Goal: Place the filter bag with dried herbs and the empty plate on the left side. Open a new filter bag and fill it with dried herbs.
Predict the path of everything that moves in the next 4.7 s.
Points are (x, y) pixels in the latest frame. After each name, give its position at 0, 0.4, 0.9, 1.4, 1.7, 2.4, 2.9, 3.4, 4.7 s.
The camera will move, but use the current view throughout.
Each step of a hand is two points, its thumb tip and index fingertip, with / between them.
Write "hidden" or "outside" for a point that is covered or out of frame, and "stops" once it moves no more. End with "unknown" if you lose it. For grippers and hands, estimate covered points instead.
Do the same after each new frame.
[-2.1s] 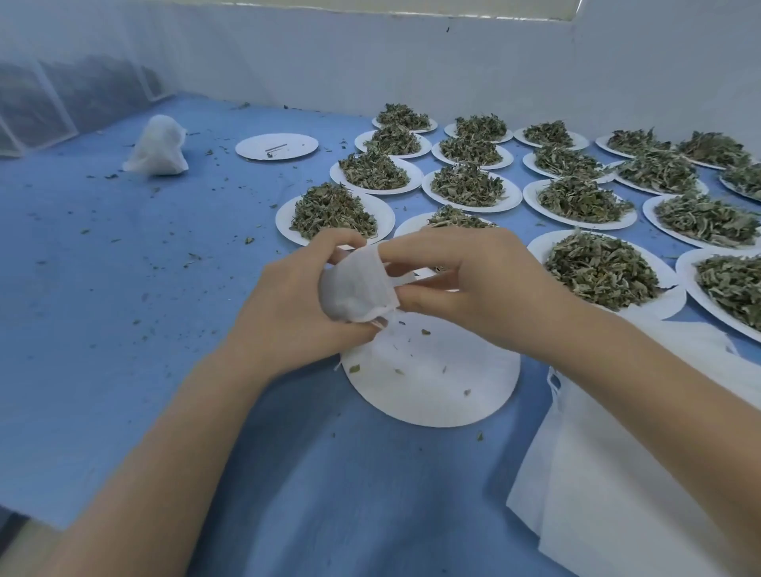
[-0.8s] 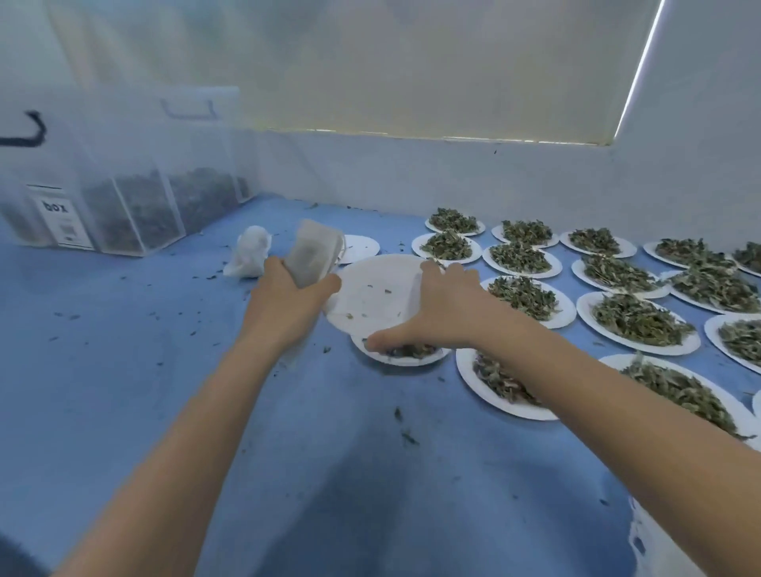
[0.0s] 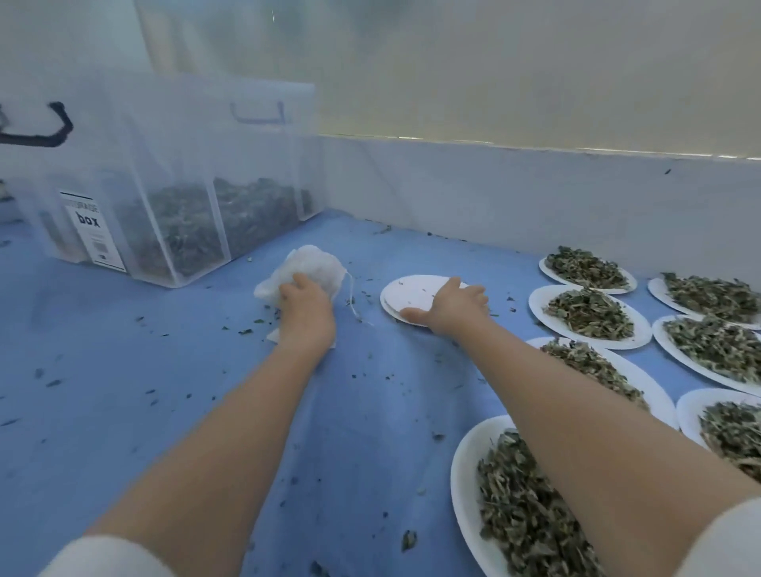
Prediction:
filled white filter bag: (312, 276) (304, 296) (317, 304) stops
left hand: (319, 305)/(296, 279) (365, 295)/(351, 276) (595, 552)/(601, 509) outside outside unknown
right hand: (400, 312)/(460, 281) (379, 290)/(419, 265) (634, 536)/(604, 440) outside outside unknown

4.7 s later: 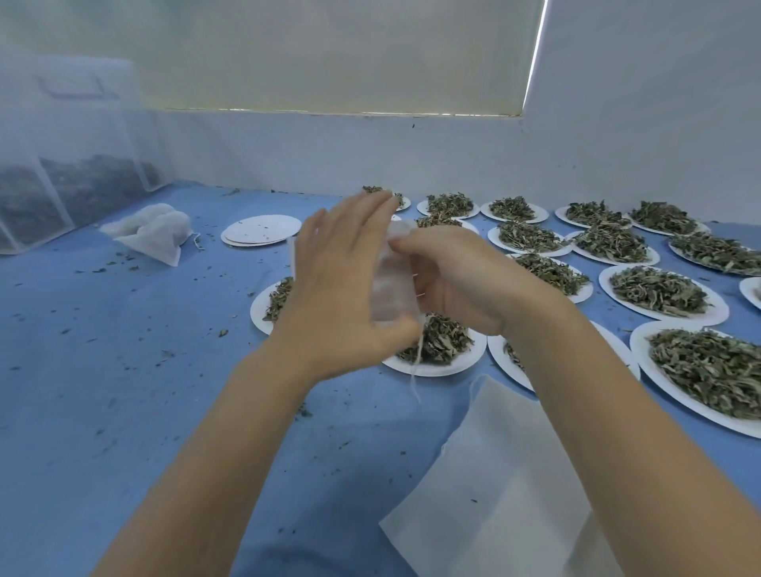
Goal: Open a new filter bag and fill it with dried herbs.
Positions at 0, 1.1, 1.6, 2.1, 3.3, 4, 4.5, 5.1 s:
white drawstring filter bag: (390, 280) (364, 318) (358, 325) (361, 311) (391, 307) (398, 316) (404, 318) (385, 311)
portion of dried herbs: (438, 339) (438, 339) (415, 328) (425, 319) (425, 328) (429, 343) (428, 350) (431, 332)
left hand: (420, 302)/(400, 204) (363, 321)/(366, 279) (339, 346)/(346, 299) (347, 331)/(348, 286) (374, 320)/(377, 276) (397, 300)/(388, 282) (410, 309)/(391, 295) (395, 320)/(371, 288)
right hand: (387, 248)/(363, 253) (433, 289)/(428, 282) (413, 323)/(413, 303) (434, 284)/(428, 264) (403, 292)/(405, 268) (400, 309)/(388, 312) (403, 311)/(393, 316) (423, 295)/(413, 293)

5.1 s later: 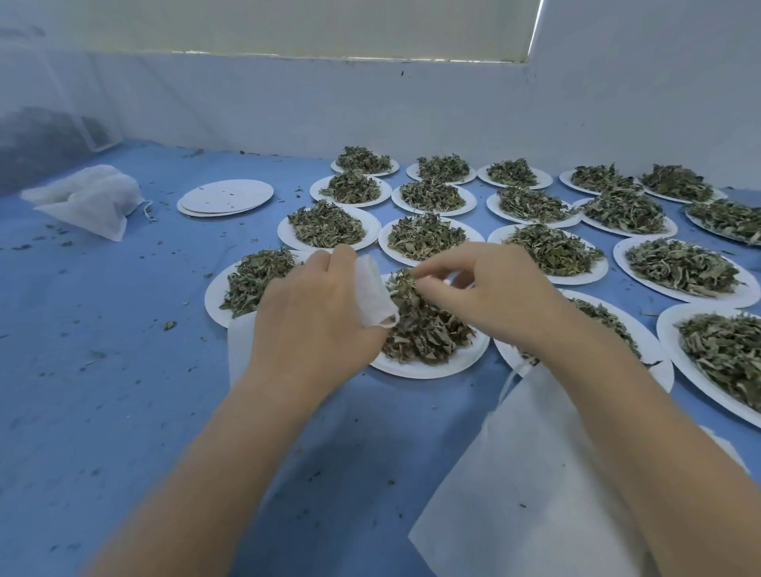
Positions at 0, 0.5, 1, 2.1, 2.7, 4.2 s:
white drawstring filter bag: (369, 295) (359, 309) (358, 307) (365, 314) (376, 315) (346, 303)
portion of dried herbs: (424, 324) (405, 313) (417, 314) (406, 313) (424, 315) (401, 318)
left hand: (381, 310)/(350, 269) (365, 320)/(349, 273) (363, 321)/(349, 273) (380, 326)/(355, 279) (382, 327)/(365, 274) (344, 321)/(325, 286)
right hand: (415, 278)/(402, 275) (382, 319)/(390, 282) (423, 257)/(414, 257) (406, 341)/(400, 325) (406, 292)/(383, 287) (377, 322)/(376, 292)

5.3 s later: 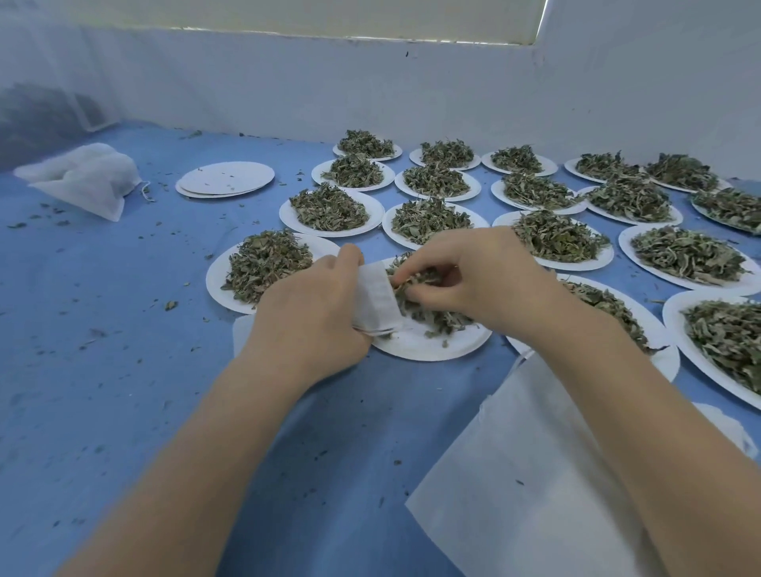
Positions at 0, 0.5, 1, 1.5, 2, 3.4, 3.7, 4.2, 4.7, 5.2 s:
white drawstring filter bag: (372, 300) (380, 289) (394, 296) (373, 288) (371, 289) (390, 287) (394, 287) (385, 283) (382, 277) (274, 336)
portion of dried herbs: (428, 300) (431, 316) (434, 329) (423, 290) (421, 297) (425, 319) stops
left hand: (372, 314)/(355, 268) (402, 306)/(370, 266) (403, 320)/(388, 254) (369, 303)/(356, 255) (370, 305)/(355, 257) (403, 302)/(374, 264) (405, 307)/(379, 260) (402, 297)/(380, 251) (400, 292)/(375, 241) (418, 305)/(396, 254)
right hand: (403, 288)/(383, 280) (396, 286)/(360, 267) (384, 299)/(370, 305) (412, 323)/(427, 282) (432, 308)/(419, 291) (425, 282)/(372, 264) (404, 281)/(402, 258) (398, 261)/(398, 247) (397, 266)/(381, 253) (381, 285)/(360, 292)

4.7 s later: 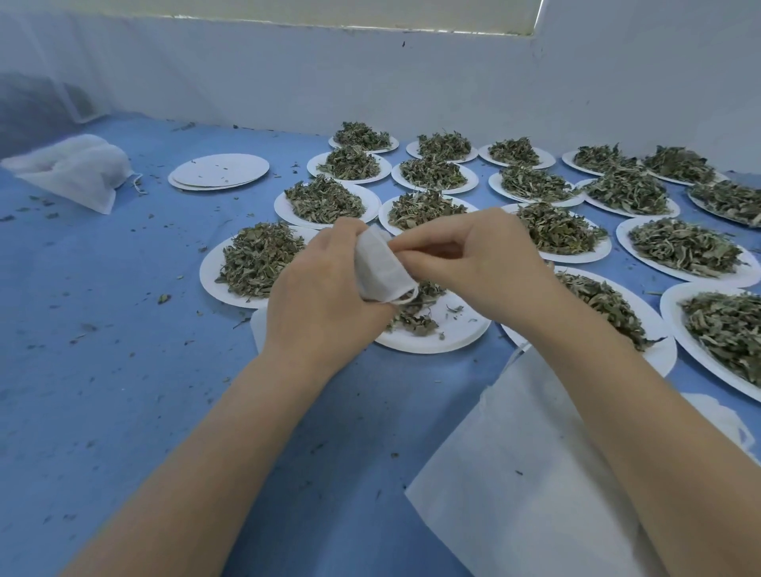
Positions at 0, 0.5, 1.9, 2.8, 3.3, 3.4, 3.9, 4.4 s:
white drawstring filter bag: (378, 269) (268, 328) (345, 267) (375, 270) (389, 288) (391, 288) (373, 259) (356, 249)
portion of dried herbs: (419, 309) (419, 309) (406, 287) (419, 295) (417, 289) (417, 288) (415, 283) (420, 289)
left hand: (397, 284)/(372, 233) (415, 297)/(392, 245) (331, 289)/(325, 245) (402, 288)/(363, 245) (391, 303)/(383, 244) (399, 304)/(388, 243) (364, 293)/(355, 230) (342, 279)/(329, 233)
right hand: (393, 257)/(377, 244) (377, 276)/(356, 284) (391, 309)/(385, 294) (375, 249)/(347, 233) (385, 282)/(383, 305) (381, 282)/(386, 310) (428, 231)/(403, 220) (452, 259)/(405, 253)

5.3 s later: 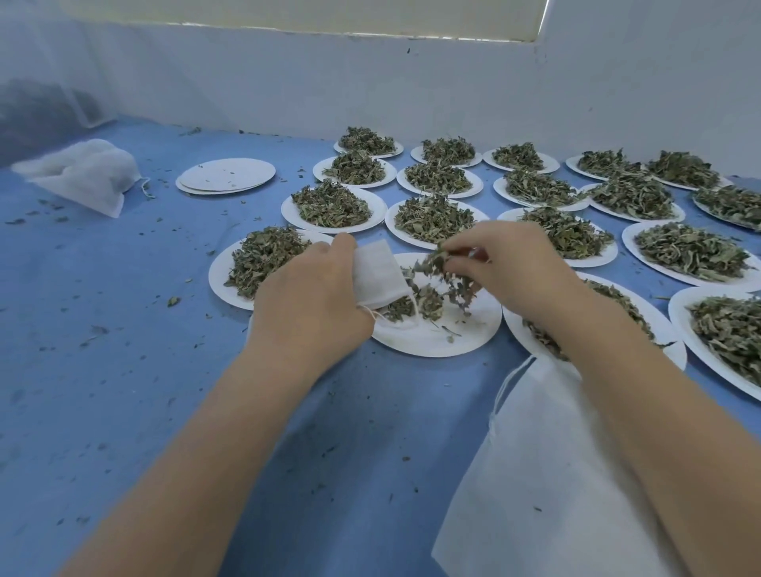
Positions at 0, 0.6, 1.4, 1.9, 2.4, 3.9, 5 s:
white drawstring filter bag: (375, 275) (393, 279) (396, 282) (394, 271) (395, 273) (354, 265) (382, 266)
portion of dried herbs: (442, 283) (437, 306) (439, 313) (439, 313) (439, 313) (408, 301) (448, 307)
left hand: (358, 302)/(348, 265) (386, 300)/(371, 260) (410, 293)/(390, 275) (405, 264)/(393, 239) (411, 269)/(388, 239) (339, 295)/(326, 270) (397, 286)/(377, 250)
right hand: (444, 260)/(432, 246) (396, 269)/(374, 250) (410, 289)/(395, 265) (395, 268)/(382, 251) (396, 269)/(380, 256) (391, 311)/(390, 285) (394, 262)/(373, 239)

